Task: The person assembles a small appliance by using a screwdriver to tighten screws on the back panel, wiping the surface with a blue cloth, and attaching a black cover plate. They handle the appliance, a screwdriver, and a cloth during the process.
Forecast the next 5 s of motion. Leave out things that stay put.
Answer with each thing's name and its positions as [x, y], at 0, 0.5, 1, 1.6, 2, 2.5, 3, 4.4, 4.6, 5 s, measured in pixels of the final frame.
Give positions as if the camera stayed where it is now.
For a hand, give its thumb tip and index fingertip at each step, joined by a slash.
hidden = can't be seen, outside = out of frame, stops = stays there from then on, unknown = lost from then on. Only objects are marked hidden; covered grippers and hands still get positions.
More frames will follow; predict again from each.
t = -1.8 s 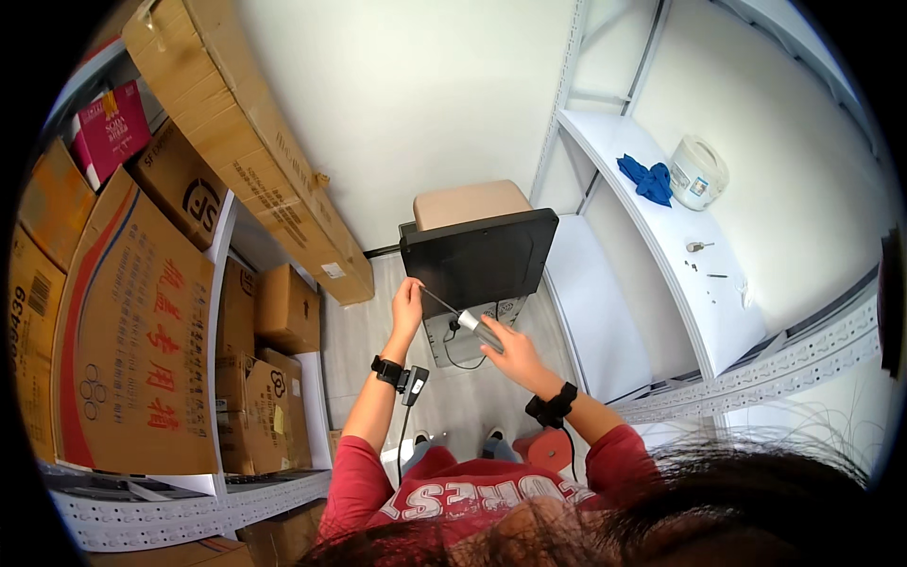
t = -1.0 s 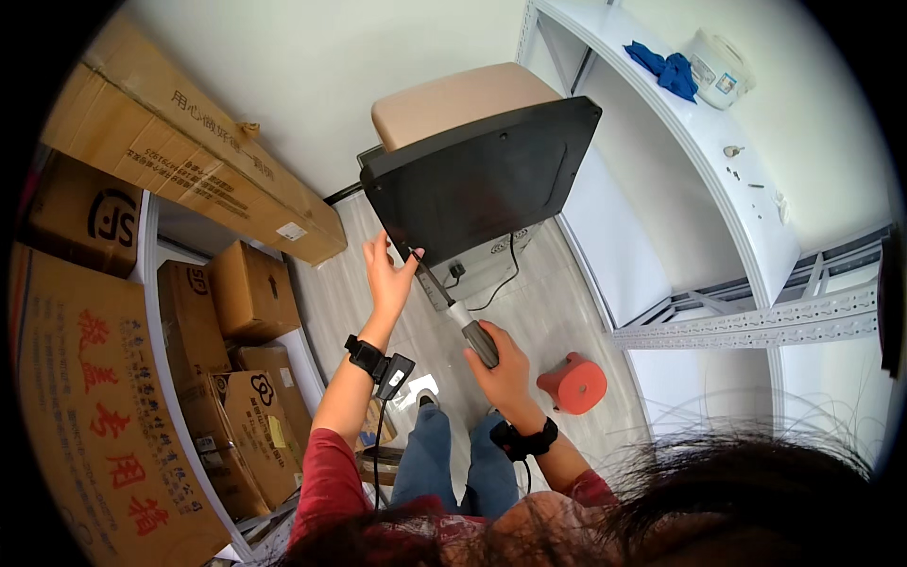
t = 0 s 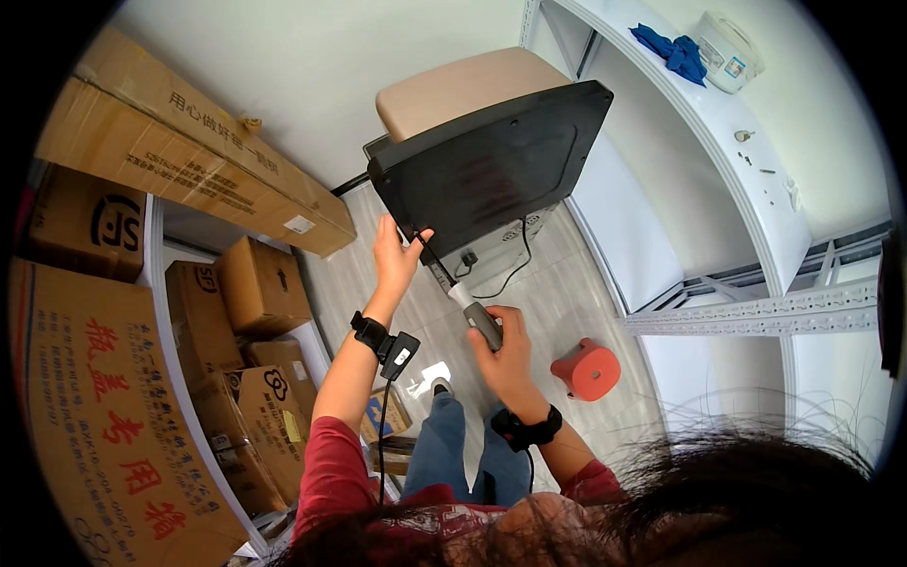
gray and white screwdriver: [465, 301] [464, 293] [465, 281] [468, 276] [469, 280] [481, 278] stops
right hand: [472, 333]/[488, 310] [474, 334]/[487, 306] [479, 315]/[498, 297] [491, 309]/[509, 290] [486, 314]/[504, 297] [506, 317]/[518, 297] [501, 309]/[518, 295] [488, 310]/[510, 290] [492, 319]/[518, 305] [499, 319]/[523, 306]

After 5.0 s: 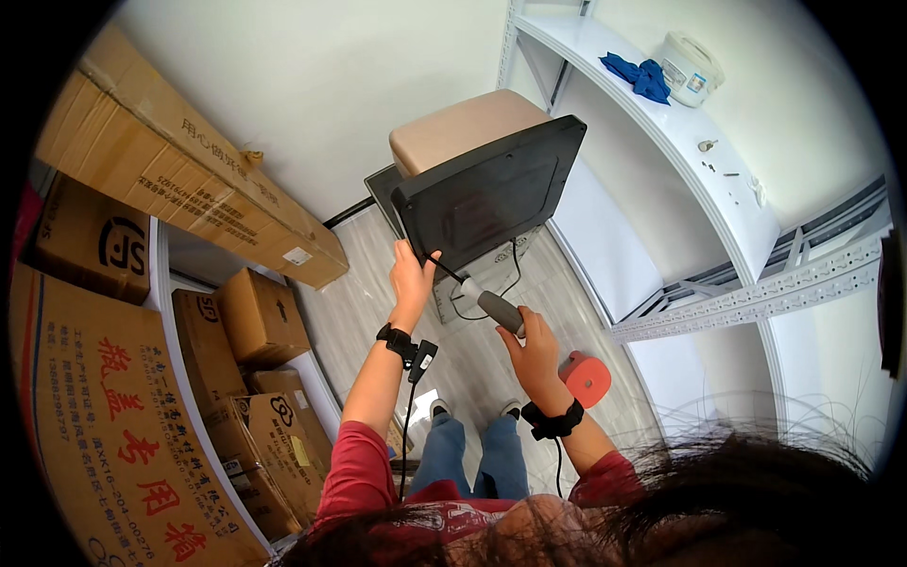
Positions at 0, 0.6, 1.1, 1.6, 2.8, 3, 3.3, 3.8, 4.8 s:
gray and white screwdriver: [476, 293] [469, 305] [475, 312] [477, 312] [477, 311] [474, 310] [471, 303] [472, 304] [478, 306]
right hand: [497, 328]/[517, 316] [485, 336]/[495, 318] [489, 335]/[503, 319] [498, 329]/[500, 321] [490, 332]/[499, 316] [485, 336]/[498, 315] [484, 334]/[498, 314] [479, 336]/[496, 315] [495, 336]/[509, 316]

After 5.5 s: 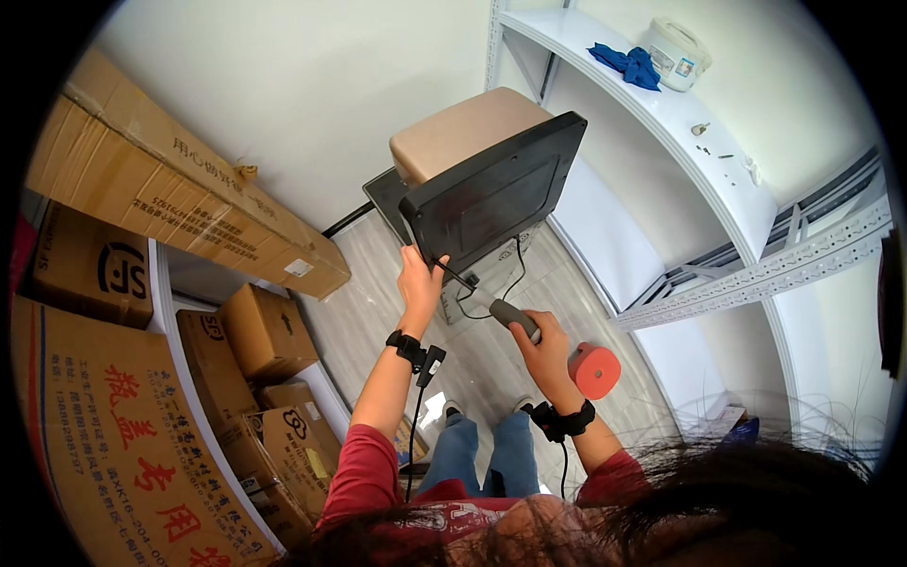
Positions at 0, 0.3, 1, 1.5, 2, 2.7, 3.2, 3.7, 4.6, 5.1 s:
gray and white screwdriver: [489, 302] [488, 308] [493, 319] [513, 335] [536, 349] [539, 350] [537, 351] [536, 351] [510, 314] [497, 324]
left hand: [447, 257]/[421, 250] [446, 258]/[420, 249] [442, 262]/[415, 245] [442, 319]/[444, 310] [460, 327]/[472, 327] [468, 321]/[472, 320] [468, 318]/[473, 318] [468, 317]/[473, 318] [427, 291]/[424, 283] [439, 261]/[421, 251]
right hand: [511, 328]/[528, 308] [506, 328]/[516, 321] [518, 337]/[522, 336] [538, 349]/[541, 344] [561, 360]/[563, 358] [563, 361]/[566, 357] [561, 365]/[564, 359] [557, 368]/[563, 351] [529, 335]/[543, 316] [505, 337]/[519, 334]

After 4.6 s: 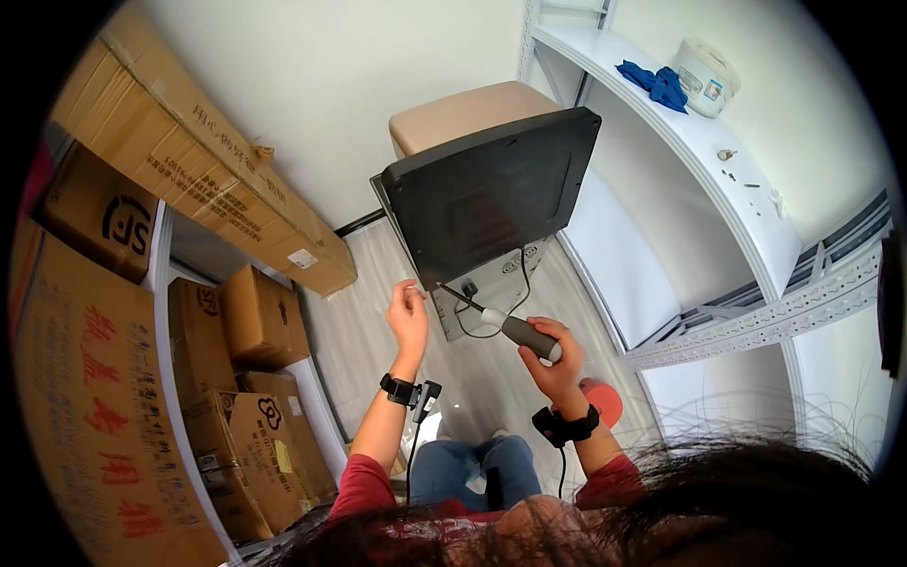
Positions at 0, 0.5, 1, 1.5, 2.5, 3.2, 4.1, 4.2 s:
gray and white screwdriver: [499, 320] [487, 333] [471, 329] [462, 333] [456, 336] [452, 341] [456, 333] [456, 333]
left hand: [416, 290]/[415, 281] [435, 262]/[418, 249] [436, 262]/[418, 256] [437, 260]/[417, 253] [448, 297]/[436, 296] [436, 264]/[404, 248] [443, 256]/[420, 245] [443, 256]/[420, 245]
right hand: [518, 347]/[536, 327] [495, 351]/[510, 348] [481, 343]/[493, 341] [487, 346]/[478, 340] [454, 341]/[476, 341] [478, 352]/[463, 356] [471, 338]/[481, 334] [473, 337]/[482, 334]

